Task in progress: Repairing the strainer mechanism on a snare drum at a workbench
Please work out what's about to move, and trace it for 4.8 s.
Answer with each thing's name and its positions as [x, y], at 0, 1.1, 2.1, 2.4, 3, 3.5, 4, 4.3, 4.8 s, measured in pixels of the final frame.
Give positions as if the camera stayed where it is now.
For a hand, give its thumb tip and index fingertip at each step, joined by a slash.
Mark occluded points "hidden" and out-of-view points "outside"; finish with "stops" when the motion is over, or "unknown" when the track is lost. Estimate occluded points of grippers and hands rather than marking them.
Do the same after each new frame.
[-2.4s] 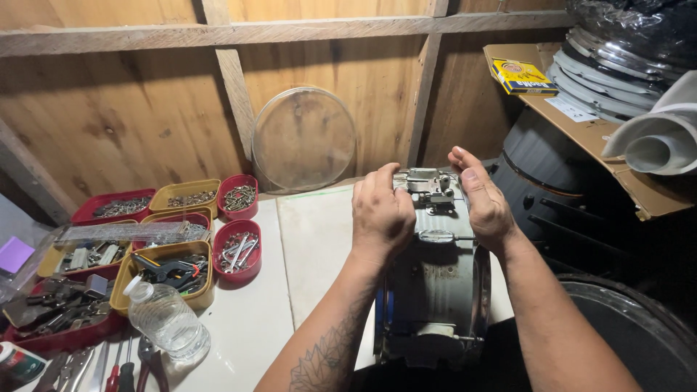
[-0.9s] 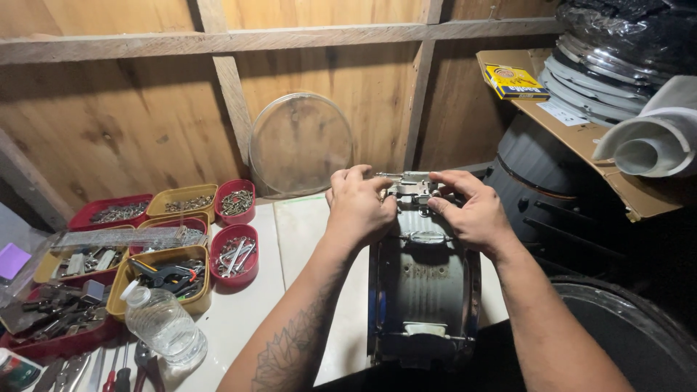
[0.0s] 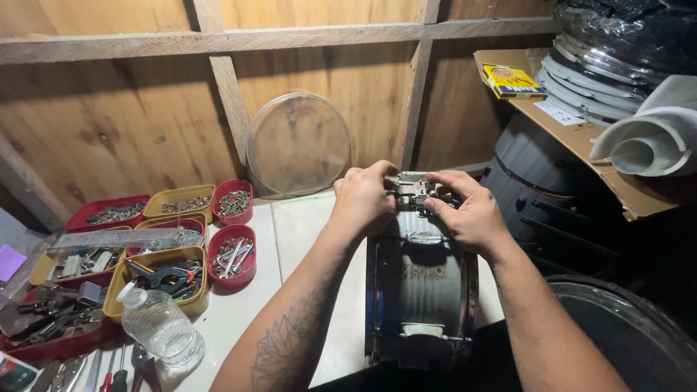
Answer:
left hand: [391, 197]/[397, 172] [398, 200]/[408, 163] [392, 194]/[403, 161] [395, 196]/[403, 164] [394, 192]/[405, 168] [397, 201]/[408, 170] [396, 197]/[402, 168] [396, 199]/[400, 165] [398, 199]/[402, 160]

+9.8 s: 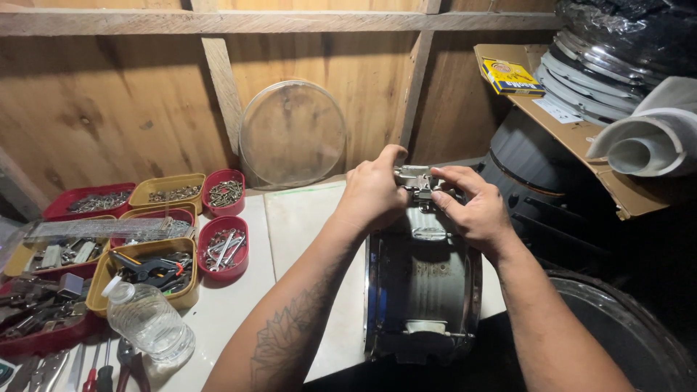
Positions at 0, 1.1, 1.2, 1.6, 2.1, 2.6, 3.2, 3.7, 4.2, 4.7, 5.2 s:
left hand: [402, 190]/[404, 154] [403, 190]/[408, 161] [404, 188]/[405, 159] [400, 192]/[406, 158] [401, 191]/[409, 160] [402, 189]/[408, 160] [404, 193]/[408, 159] [404, 193]/[407, 160] [398, 195]/[402, 188] stops

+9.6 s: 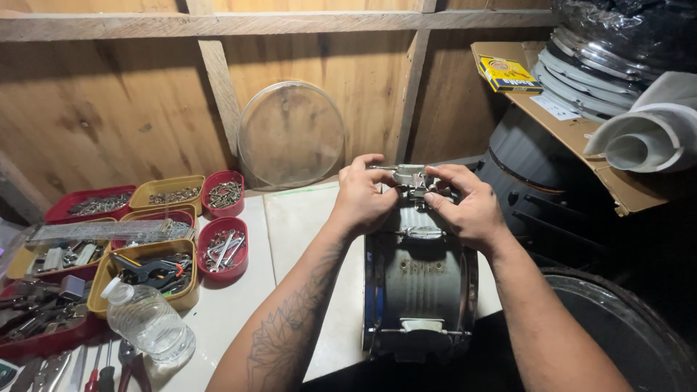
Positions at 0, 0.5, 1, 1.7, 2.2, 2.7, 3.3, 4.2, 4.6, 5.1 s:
metal snare drum: [420, 265] [420, 264] [420, 264] [423, 256] [421, 234] [373, 236] [328, 249] [382, 275] [377, 263] [374, 257]
left hand: [395, 192]/[398, 187] [394, 192]/[396, 187] [392, 190]/[394, 180] [386, 263]/[370, 247] [397, 204]/[379, 196] [341, 244]/[330, 234] [266, 287]/[262, 288] [339, 348]/[332, 356] [326, 358]/[316, 345] [320, 265]/[314, 247]
right hand: [427, 195]/[429, 169] [426, 201]/[432, 163] [429, 203]/[442, 155] [463, 282]/[487, 255] [452, 246]/[477, 224] [410, 266]/[430, 235] [359, 316]/[373, 290] [389, 339]/[391, 325] [374, 326]/[378, 314] [391, 285]/[400, 270]

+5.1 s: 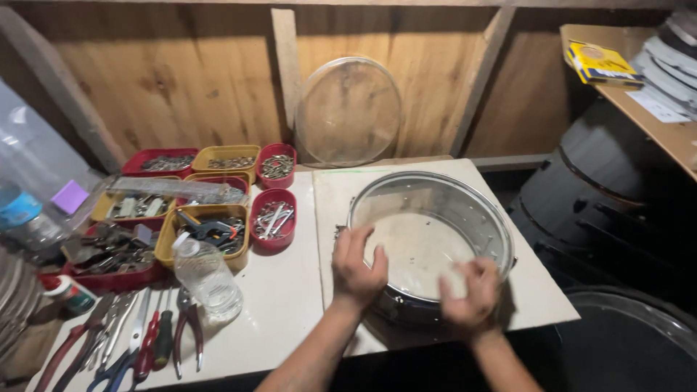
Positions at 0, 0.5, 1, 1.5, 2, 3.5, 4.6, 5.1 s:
left hand: [375, 246]/[372, 228] [408, 232]/[394, 215] [405, 232]/[389, 214] [403, 234]/[388, 216] [402, 235]/[386, 217] [402, 236]/[387, 221] [403, 261]/[386, 222] [371, 359]/[362, 320]
right hand: [445, 277]/[457, 264] [461, 242]/[468, 233] [462, 243]/[465, 240] [461, 243]/[464, 242] [463, 244]/[464, 242] [463, 243]/[465, 242] [465, 289]/[475, 255] [462, 389]/[466, 371]

